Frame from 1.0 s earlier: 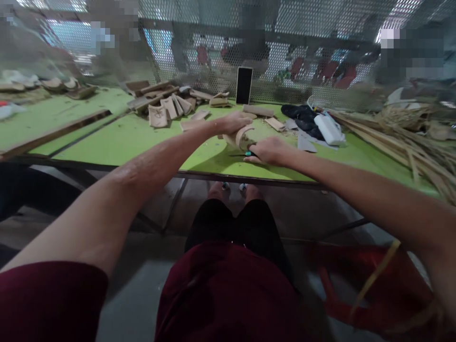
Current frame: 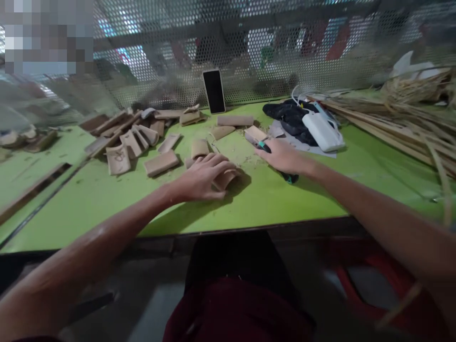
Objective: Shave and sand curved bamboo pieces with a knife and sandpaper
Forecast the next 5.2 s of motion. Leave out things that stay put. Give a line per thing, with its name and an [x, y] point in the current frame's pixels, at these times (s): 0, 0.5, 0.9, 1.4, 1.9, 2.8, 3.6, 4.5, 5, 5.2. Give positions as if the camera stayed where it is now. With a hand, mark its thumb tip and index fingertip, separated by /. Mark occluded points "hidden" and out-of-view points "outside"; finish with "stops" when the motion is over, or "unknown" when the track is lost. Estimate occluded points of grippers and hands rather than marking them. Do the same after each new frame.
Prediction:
curved bamboo piece: [223, 178] [217, 152] [235, 163] [231, 164] [229, 163] [227, 162] stops
black and teal utility knife: [267, 149] [260, 155] [265, 170] [257, 174] [262, 173] [256, 176] [255, 174] [255, 170] stops
left hand: [230, 192]/[236, 169] [219, 158]/[231, 157] [233, 170]/[249, 165] [227, 172]/[246, 164] [225, 174]/[244, 164] [224, 175]/[243, 164] [225, 174]/[243, 164] stops
right hand: [254, 150]/[261, 155] [251, 161]/[257, 167] [260, 175]/[266, 172] [253, 176]/[261, 172] [255, 174]/[266, 172] [251, 176]/[261, 173] [249, 175]/[260, 171] [248, 172]/[258, 168] stops

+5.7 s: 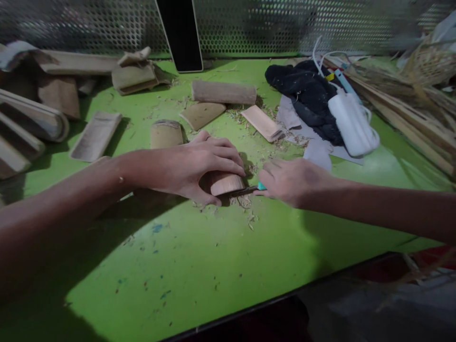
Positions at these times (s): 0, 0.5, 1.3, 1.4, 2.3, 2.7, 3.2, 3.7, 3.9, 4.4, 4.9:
curved bamboo piece: [224, 181] [225, 175] [229, 134] [231, 137] [218, 167] [216, 178] stops
black and teal utility knife: [262, 186] [259, 187] [290, 150] [287, 140] [280, 181] [256, 186] [252, 188] [255, 187] [255, 187] [258, 186] [252, 189]
left hand: [226, 207]/[250, 185] [228, 198]/[252, 176] [230, 112]/[244, 152] [227, 107]/[249, 145] [231, 169]/[241, 172] [224, 180]/[245, 180] [220, 185]/[242, 187] [219, 180]/[243, 185] [216, 187]/[242, 187] [222, 186]/[239, 185] [222, 182]/[239, 185]
right hand: [252, 190]/[267, 181] [253, 190]/[265, 177] [262, 159]/[270, 160] [259, 146]/[268, 149] [260, 198]/[277, 190] [247, 199]/[258, 182] [241, 197]/[250, 184] [241, 198]/[253, 182] [245, 195]/[258, 182] [246, 196]/[259, 181] [242, 199]/[257, 183]

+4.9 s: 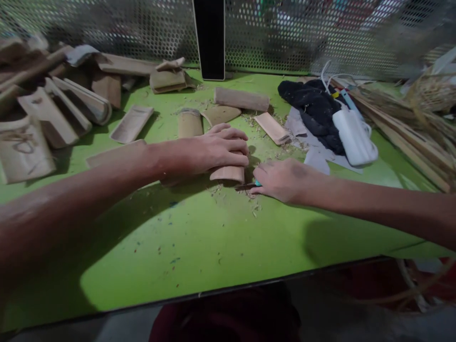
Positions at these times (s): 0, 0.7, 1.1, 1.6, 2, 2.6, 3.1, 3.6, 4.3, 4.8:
curved bamboo piece: [228, 171] [229, 171] [229, 170] [223, 164] [223, 151] [228, 148] [230, 168] [225, 170] stops
black and teal utility knife: [258, 184] [260, 185] [259, 182] [254, 179] [275, 174] [281, 166] [270, 175] [265, 176] stops
left hand: [234, 172]/[248, 177] [233, 171]/[245, 173] [236, 170]/[242, 170] [230, 171]/[243, 164] [230, 167]/[240, 154] [231, 149]/[243, 152] [240, 163]/[239, 165] [230, 163]/[237, 165] stops
right hand: [248, 191]/[262, 180] [249, 187]/[266, 179] [250, 185]/[265, 177] [244, 185]/[258, 177] [259, 179]/[271, 171] [262, 171]/[277, 177] [259, 179]/[273, 174] [253, 180]/[267, 170] stops

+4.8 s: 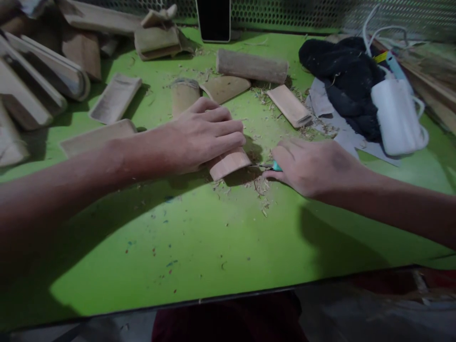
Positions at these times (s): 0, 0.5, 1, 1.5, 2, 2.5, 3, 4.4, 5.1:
curved bamboo piece: [227, 161] [227, 159] [226, 157] [220, 156] [217, 163] [218, 162] [218, 162] [220, 161] hidden
black and teal utility knife: [277, 166] [270, 165] [269, 166] [271, 167] [263, 171] [259, 170] [264, 169] [253, 174] [318, 133]
left hand: [234, 154]/[246, 155] [234, 154]/[241, 147] [229, 153]/[243, 148] [224, 158]/[246, 152] [223, 154]/[242, 162] [229, 158]/[243, 167] [234, 160]/[240, 166] [234, 166]/[247, 167] unknown
right hand: [263, 173]/[281, 160] [259, 171]/[277, 158] [259, 177]/[271, 158] [259, 175]/[268, 154] [248, 181]/[257, 161] [242, 181]/[250, 157] [250, 181]/[260, 159] [238, 177]/[252, 165] [295, 124]/[291, 128]

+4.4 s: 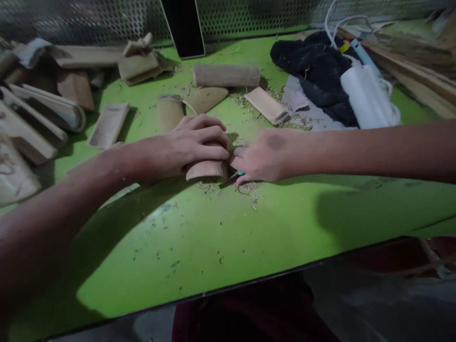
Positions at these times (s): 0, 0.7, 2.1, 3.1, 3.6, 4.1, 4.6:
curved bamboo piece: [207, 166] hidden [279, 213] [291, 235] [291, 238] [292, 237] [296, 249]
black and teal utility knife: [241, 173] [289, 127] [324, 245] [319, 264] [323, 261] [318, 263] [315, 260]
right hand: [226, 178]/[240, 165] [265, 123]/[267, 126] [320, 246]/[327, 257] [313, 261]/[327, 274] [314, 262]/[328, 275] [311, 262]/[326, 274] [314, 270]/[314, 273]

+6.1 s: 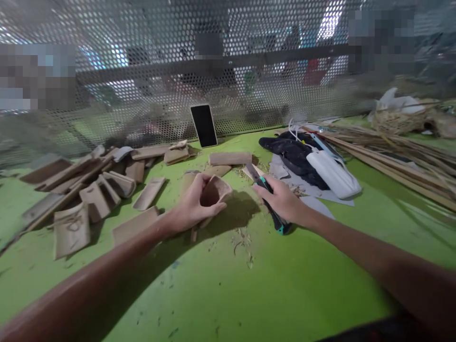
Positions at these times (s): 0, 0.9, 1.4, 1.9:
curved bamboo piece: [214, 193] [199, 182] stops
black and teal utility knife: [266, 193] [277, 193] stops
left hand: [224, 200]/[216, 182] [211, 178]/[206, 175] [212, 182]/[206, 175] [214, 182]/[204, 175]
right hand: [252, 185]/[258, 192] [268, 179]/[272, 191] [266, 178]/[270, 190] [265, 177]/[270, 187]

